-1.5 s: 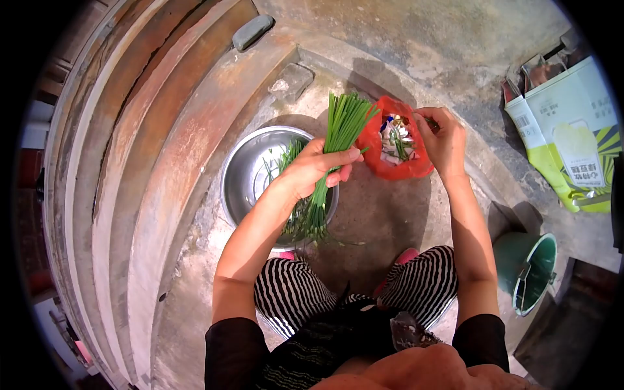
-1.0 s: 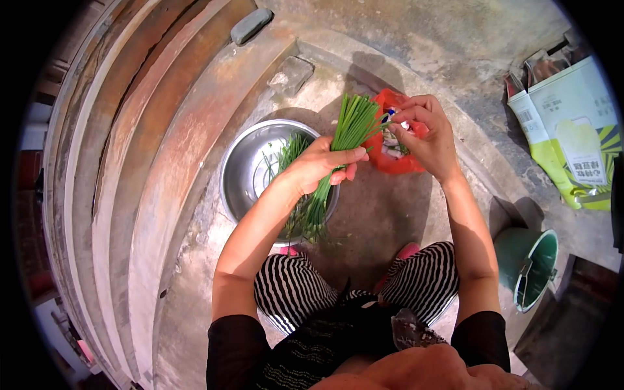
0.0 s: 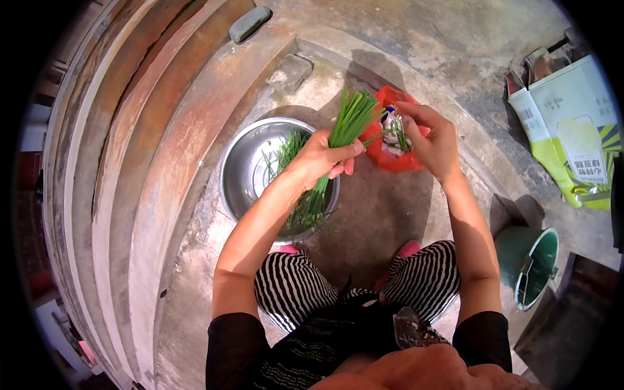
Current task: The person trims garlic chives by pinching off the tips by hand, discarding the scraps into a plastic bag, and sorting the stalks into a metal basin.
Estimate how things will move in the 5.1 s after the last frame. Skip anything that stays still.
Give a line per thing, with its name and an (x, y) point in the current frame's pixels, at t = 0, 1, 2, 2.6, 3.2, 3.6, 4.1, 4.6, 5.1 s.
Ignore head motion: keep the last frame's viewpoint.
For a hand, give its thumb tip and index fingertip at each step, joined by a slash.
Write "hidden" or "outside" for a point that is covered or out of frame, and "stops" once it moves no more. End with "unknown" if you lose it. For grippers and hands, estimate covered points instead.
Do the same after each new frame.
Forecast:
bunch of green garlic chives: (336, 148) (344, 152) (339, 148) (288, 158) (176, 171) (267, 151) (295, 131) (307, 133) (301, 138)
left hand: (361, 146)/(361, 152) (368, 155)/(366, 164) (363, 136)/(369, 141) (295, 132)/(307, 133) (179, 149)/(186, 148) (282, 138)/(289, 137) (319, 113)/(317, 115) (332, 120)/(329, 119) (322, 121)/(320, 122)
right hand: (409, 118)/(406, 108) (410, 118)/(400, 112) (370, 131)/(369, 136) (312, 111)/(311, 119) (287, 158)/(302, 162) (279, 119)/(278, 121) (342, 91)/(341, 91) (363, 107)/(360, 103) (381, 85)/(375, 84)

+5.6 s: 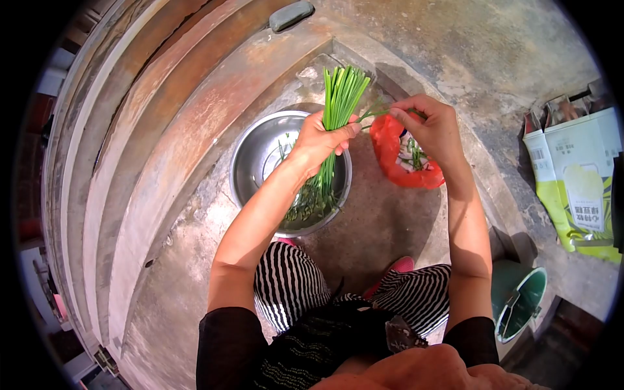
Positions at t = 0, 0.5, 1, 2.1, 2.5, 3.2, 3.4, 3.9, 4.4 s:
bunch of green garlic chives: (332, 135) (337, 132) (339, 137) (338, 135) (340, 135) (347, 139) (354, 146) (344, 139) (339, 144)
left hand: (361, 129)/(357, 123) (363, 130)/(360, 127) (365, 131)/(364, 131) (362, 124)/(360, 123) (365, 126)/(363, 125) (369, 127)/(367, 129) (378, 138)/(378, 140) (369, 130)/(367, 130) (362, 134)/(362, 137)
right hand: (398, 111)/(399, 104) (393, 120)/(396, 113) (391, 110)/(388, 104) (398, 124)/(397, 118) (372, 133)/(375, 127) (419, 110)/(420, 102) (394, 105)/(391, 104) (402, 118)/(401, 117) (431, 113)/(430, 110)

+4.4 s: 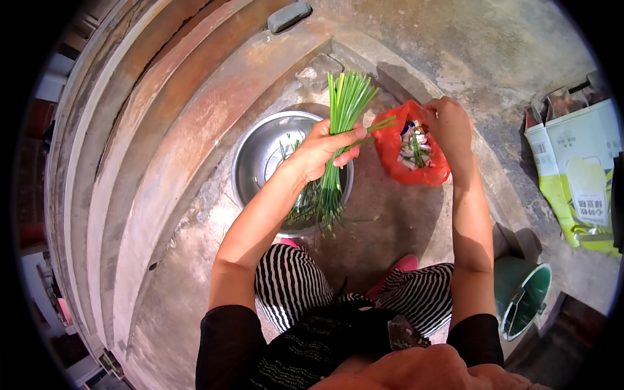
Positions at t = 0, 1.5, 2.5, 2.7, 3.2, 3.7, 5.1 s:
left hand: (362, 131)/(362, 134) (361, 129)/(365, 140) (365, 134)/(363, 141) (370, 133)/(371, 144) (367, 138)/(363, 147) (362, 129)/(358, 143) (362, 127)/(362, 140)
right hand: (430, 109)/(430, 106) (392, 108)/(394, 110) (392, 113)/(394, 116) (390, 114)/(393, 113) (388, 127)/(388, 122) (406, 102)/(409, 98) (379, 121)/(386, 116)

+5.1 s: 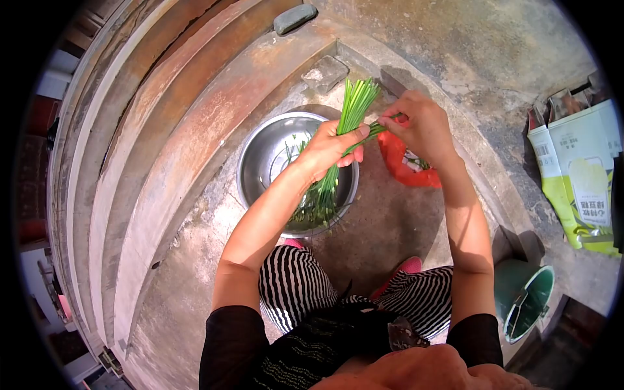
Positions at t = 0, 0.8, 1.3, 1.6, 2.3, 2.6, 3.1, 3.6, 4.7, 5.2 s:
bunch of green garlic chives: (342, 139) (337, 139) (340, 136) (328, 136) (300, 141) (290, 160) (237, 155) (279, 130) (321, 132) (322, 137)
left hand: (369, 127)/(368, 140) (362, 132)/(362, 137) (366, 127)/(364, 133) (351, 118)/(352, 122) (310, 113)/(309, 114) (291, 132)/(297, 136) (237, 131)/(240, 138) (293, 109)/(304, 118) (342, 115)/(342, 118) (343, 123)/(343, 126)
right hand: (385, 121)/(392, 117) (397, 114)/(396, 107) (390, 108)/(396, 109) (422, 114)/(426, 108) (308, 113)/(303, 132) (299, 131)/(305, 141) (308, 144)/(315, 150) (332, 101)/(328, 105) (376, 121)/(376, 110) (408, 101)/(408, 97)

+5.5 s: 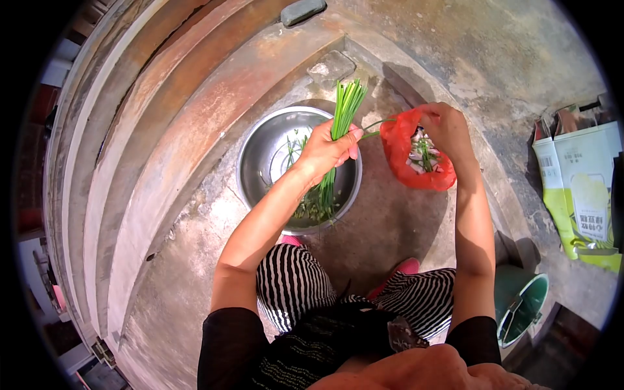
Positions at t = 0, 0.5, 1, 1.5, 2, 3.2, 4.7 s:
bunch of green garlic chives: (337, 141) (339, 145) (341, 151) (340, 148) (340, 149) (286, 150) (319, 150)
left hand: (360, 133)/(359, 134) (365, 137)/(364, 140) (366, 139)/(368, 146) (367, 141)/(365, 146) (366, 137)/(362, 146) (303, 135)/(307, 137) (335, 143)/(333, 144)
right hand: (424, 116)/(423, 110) (429, 106)/(427, 97) (399, 108)/(400, 112) (396, 122)/(396, 119) (418, 115)/(416, 105) (311, 126)/(312, 127) (354, 125)/(357, 121)

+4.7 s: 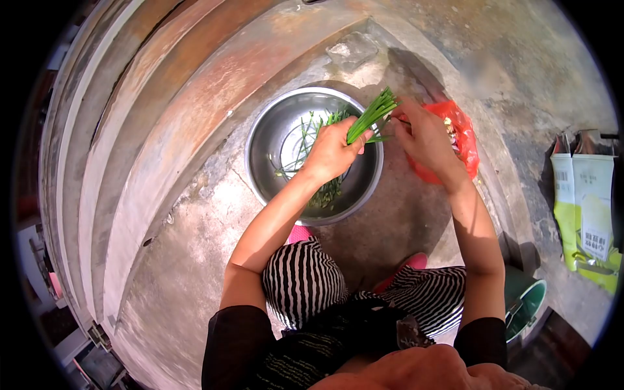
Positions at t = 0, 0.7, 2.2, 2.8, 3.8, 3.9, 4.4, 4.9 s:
bunch of green garlic chives: (349, 139) (355, 146) (245, 118) (406, 141) (390, 144) (391, 146) (393, 143) (398, 147)
left hand: (368, 134)/(364, 134) (374, 142)/(371, 141) (269, 95)/(261, 91) (428, 128)/(436, 129) (418, 137)/(414, 141) (419, 139)/(415, 143) (416, 140)/(416, 141) (422, 148)/(424, 142)
right hand: (393, 117)/(396, 113) (404, 124)/(406, 120) (349, 135)/(359, 134) (468, 109)/(453, 106) (437, 154)/(438, 144) (435, 153)/(436, 143) (445, 148)/(448, 140) (453, 137)/(457, 134)

